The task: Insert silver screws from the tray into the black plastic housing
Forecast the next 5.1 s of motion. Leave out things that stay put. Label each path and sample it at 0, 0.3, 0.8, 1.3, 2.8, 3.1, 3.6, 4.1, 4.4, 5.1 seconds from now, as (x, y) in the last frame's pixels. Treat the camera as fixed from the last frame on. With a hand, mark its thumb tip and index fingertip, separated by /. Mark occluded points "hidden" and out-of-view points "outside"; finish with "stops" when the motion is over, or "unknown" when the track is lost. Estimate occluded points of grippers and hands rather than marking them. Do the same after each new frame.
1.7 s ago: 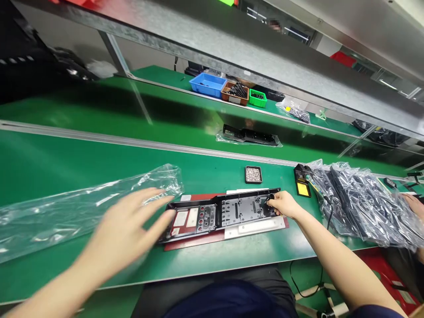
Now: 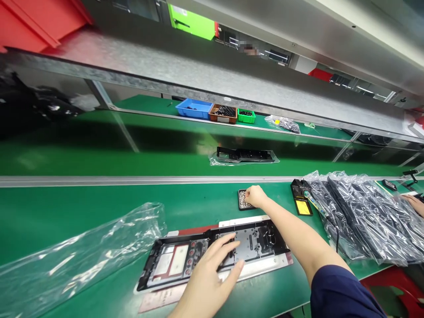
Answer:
left hand: (239, 260)/(240, 245) (222, 249)/(224, 254) (219, 231)/(223, 231) (238, 234)/(246, 224) unknown
right hand: (247, 199)/(249, 198) (247, 200)/(250, 200) (250, 201)/(252, 199) (240, 237)/(238, 242) (258, 226)/(257, 232) (258, 227)/(258, 235) (261, 229)/(258, 229) (258, 236)/(257, 235) (260, 212)/(258, 213) (253, 202)/(251, 204)

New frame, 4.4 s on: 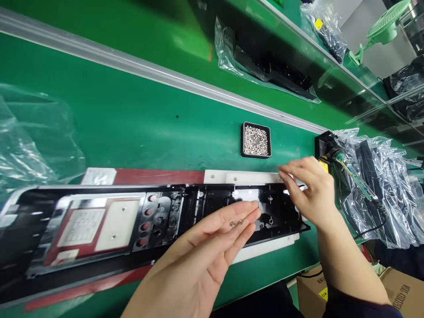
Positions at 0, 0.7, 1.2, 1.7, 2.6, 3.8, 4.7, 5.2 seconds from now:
silver screw: hidden hidden hidden hidden (291, 224) (271, 223) stops
left hand: (233, 229)/(237, 218) (234, 217)/(249, 202) (240, 224)/(254, 206) (240, 226)/(258, 213) (242, 231)/(245, 214) (226, 223)/(232, 216) (233, 220)/(245, 209) (237, 222)/(250, 209)
right hand: (280, 171)/(277, 171) (258, 147)/(255, 149) (260, 147)/(255, 147) (263, 146)/(258, 146) (289, 223)/(286, 225) (276, 218)/(272, 222) (263, 150)/(258, 146) (257, 140)/(252, 135)

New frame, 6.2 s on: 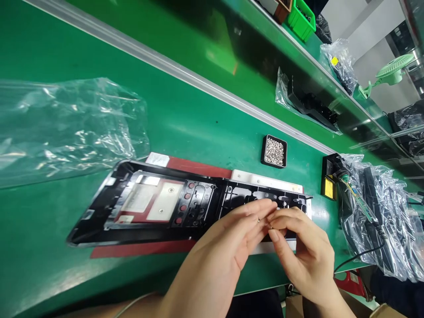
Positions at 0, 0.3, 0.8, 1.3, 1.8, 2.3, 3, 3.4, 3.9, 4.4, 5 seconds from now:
small bunch of silver screws: (258, 221) (257, 218) (248, 207) (235, 193) (236, 193) hidden hidden hidden hidden hidden hidden
left hand: (264, 215)/(269, 204) (260, 211)/(265, 201) (244, 200)/(255, 188) (221, 192)/(241, 175) (221, 193)/(239, 178) (242, 199)/(257, 188) (257, 206)/(267, 198) (241, 199)/(256, 185) (232, 200)/(254, 183) (232, 202)/(253, 184) (236, 202)/(249, 197)
right hand: (277, 229)/(272, 230) (277, 232)/(274, 234) (276, 220)/(273, 220) (261, 200)/(257, 204) (262, 201)/(260, 205) (280, 216)/(278, 213) (267, 224)/(261, 222) (272, 229)/(269, 228) (265, 228)/(257, 227) (266, 236)/(254, 226) (344, 229)/(342, 229)

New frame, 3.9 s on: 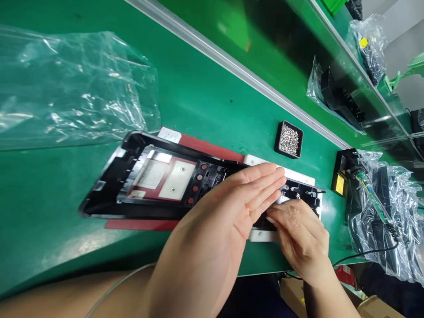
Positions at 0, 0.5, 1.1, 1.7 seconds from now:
green soldering iron: (374, 200) (374, 200) (374, 200) (404, 207)
left hand: (250, 186)/(273, 170) (249, 187)/(271, 170) (253, 188)/(267, 184) (298, 278)/(296, 284)
right hand: (278, 218)/(270, 215) (279, 225)/(265, 214) (353, 226)/(349, 226) (418, 209)/(396, 201)

